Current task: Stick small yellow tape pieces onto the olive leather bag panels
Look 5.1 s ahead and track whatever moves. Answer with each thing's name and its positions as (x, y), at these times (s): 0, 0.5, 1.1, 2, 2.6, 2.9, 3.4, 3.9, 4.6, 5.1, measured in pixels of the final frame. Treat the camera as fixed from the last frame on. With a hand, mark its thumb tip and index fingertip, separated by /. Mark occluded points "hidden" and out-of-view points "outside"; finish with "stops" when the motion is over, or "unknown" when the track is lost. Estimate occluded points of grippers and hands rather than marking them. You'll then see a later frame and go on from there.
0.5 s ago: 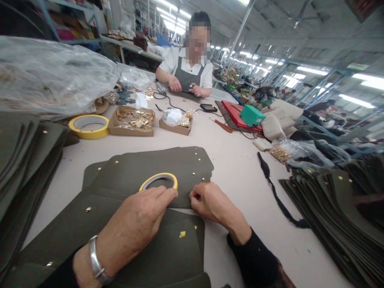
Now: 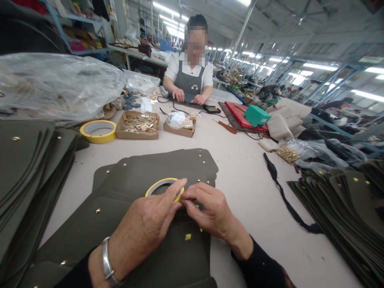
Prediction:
thin yellow tape roll: (164, 194) (163, 193) (160, 187) (159, 190) (162, 188) (164, 190) (162, 191) (163, 190) (168, 192) (167, 193)
small yellow tape piece: hidden (187, 195) (198, 180) (197, 190) (195, 199) stops
small yellow tape piece: hidden hidden hidden hidden hidden hidden (184, 196) (211, 190) (205, 189) (204, 191)
left hand: (176, 204)/(184, 182) (178, 200)/(182, 202) (169, 202)/(176, 206) (169, 203)/(175, 207) (178, 198)/(183, 183) (180, 201)/(184, 181) (175, 200)/(179, 204) (174, 206)/(179, 209) (175, 211)/(182, 216) (177, 212)/(181, 218)
right hand: (188, 201)/(181, 202) (191, 200)/(186, 204) (201, 181)/(200, 184) (199, 183)/(197, 187) (200, 183)/(196, 183) (187, 197)/(181, 196) (190, 200)/(185, 204) (211, 188)/(213, 192) (209, 191)/(205, 189) (208, 193)/(204, 196)

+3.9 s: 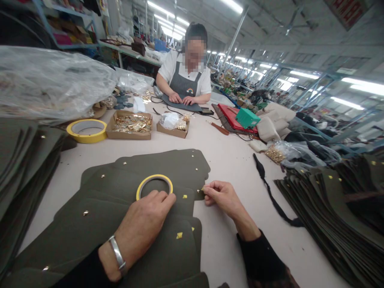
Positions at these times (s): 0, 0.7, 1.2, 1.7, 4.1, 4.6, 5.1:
thin yellow tape roll: (155, 190) (159, 192) (159, 193) (160, 196) hidden hidden (164, 168)
left hand: (165, 206)/(170, 209) (167, 211)/(173, 215) (168, 212)/(172, 218) (172, 213)/(174, 221) unknown
right hand: (203, 187)/(205, 191) (201, 191)/(197, 188) (199, 192)/(196, 195) (198, 194)/(195, 197) unknown

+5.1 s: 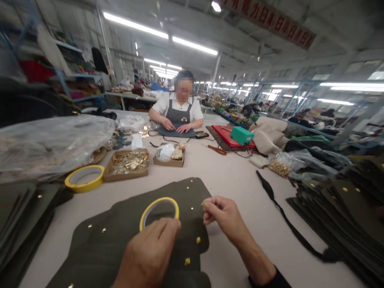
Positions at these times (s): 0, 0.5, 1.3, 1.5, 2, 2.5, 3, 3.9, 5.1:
thin yellow tape roll: (160, 215) (165, 226) (164, 226) (163, 225) (162, 224) (165, 223) (165, 219) (161, 215) (160, 219)
small yellow tape piece: (203, 204) (190, 215) (189, 215) (190, 223) (193, 249) stops
small yellow tape piece: hidden hidden hidden hidden hidden hidden (197, 212) (201, 221) hidden
left hand: (173, 241)/(180, 239) (175, 247)/(181, 251) (174, 247)/(181, 251) (172, 245)/(179, 250) (177, 240)/(183, 230) (177, 238)/(182, 225) (178, 235)/(181, 234) (171, 228)/(175, 232) (172, 234)/(175, 237)
right hand: (203, 207)/(202, 214) (196, 215)/(195, 221) (197, 217)/(193, 220) (195, 214)/(193, 217) (196, 221)/(192, 224) (186, 233)/(181, 239) (198, 210)/(197, 215) (204, 221)/(203, 224) (204, 224)/(202, 230)

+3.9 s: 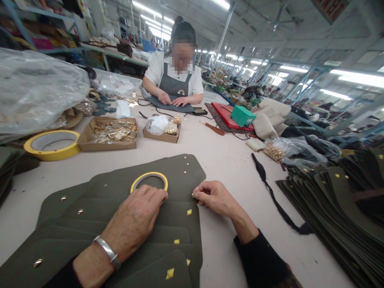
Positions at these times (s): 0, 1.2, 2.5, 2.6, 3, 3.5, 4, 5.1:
small yellow tape piece: (193, 194) hidden hidden (193, 207) (193, 207) (193, 207) (193, 207) hidden
small yellow tape piece: hidden hidden (174, 198) (192, 180) (187, 181) (187, 181) hidden hidden
left hand: (160, 200)/(165, 204) (161, 206)/(165, 209) (166, 207)/(173, 210) (166, 208)/(172, 211) (162, 208)/(169, 211) (161, 209)/(168, 212) (163, 208)/(167, 214) (165, 205)/(171, 191)
right hand: (196, 194)/(195, 197) (196, 197)/(193, 202) (182, 195)/(180, 198) (191, 182)/(191, 184) (189, 180)/(188, 183) (192, 178)/(193, 170) (190, 182)/(187, 183) (177, 199)/(171, 204)

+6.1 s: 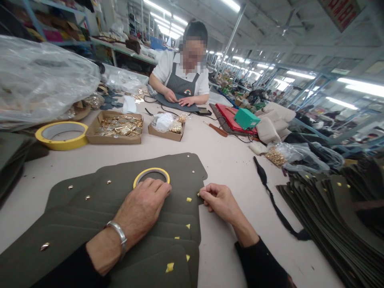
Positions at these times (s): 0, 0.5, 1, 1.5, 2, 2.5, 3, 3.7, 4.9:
thin yellow tape roll: (152, 181) (154, 183) (154, 183) (158, 187) (161, 190) (161, 191) (156, 187) (155, 187) (158, 185)
small yellow tape piece: (199, 194) (197, 194) hidden hidden hidden hidden (196, 205) (196, 205) hidden
small yellow tape piece: hidden hidden hidden hidden hidden (184, 191) (191, 180) (191, 179) hidden
left hand: (164, 194)/(166, 198) (167, 197)/(168, 202) (165, 197)/(168, 202) (168, 200)/(177, 195) (172, 203)/(179, 188) (173, 205)/(180, 205) (166, 204)/(171, 207) (167, 200)/(170, 203) (170, 197)/(177, 186)
right hand: (200, 193)/(200, 196) (203, 195)/(198, 199) (203, 197)/(197, 199) (198, 198)/(197, 208) (184, 200)/(177, 204) (189, 192)/(189, 195) (194, 179)/(192, 183) (196, 181)/(192, 183) (182, 195)/(175, 199)

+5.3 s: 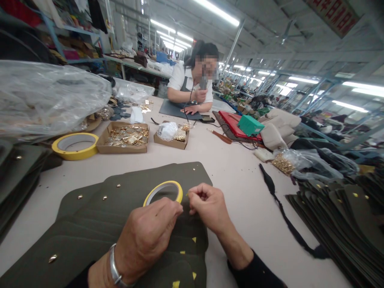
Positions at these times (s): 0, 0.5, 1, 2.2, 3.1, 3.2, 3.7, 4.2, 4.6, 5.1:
thin yellow tape roll: (163, 196) (159, 193) (159, 192) (162, 194) (160, 193) (160, 192) (160, 192) (160, 192) (162, 194) (155, 191)
small yellow tape piece: (188, 194) (202, 189) (202, 188) hidden hidden hidden hidden hidden hidden hidden
left hand: (175, 212)/(181, 214) (168, 209)/(173, 213) (168, 209)/(172, 213) (174, 205)/(180, 185) (169, 207)/(173, 212) (170, 208)/(174, 212) (169, 208)/(174, 211) (173, 203)/(175, 210) (174, 204)/(182, 186) (170, 201)/(174, 200)
right hand: (192, 196)/(191, 198) (203, 188)/(202, 192) (209, 187)/(205, 188) (184, 202)/(179, 201) (203, 185)/(202, 189) (201, 186)/(200, 190) (202, 183)/(201, 175) (199, 188)/(197, 193) (189, 198)/(182, 196) (190, 200)/(185, 206)

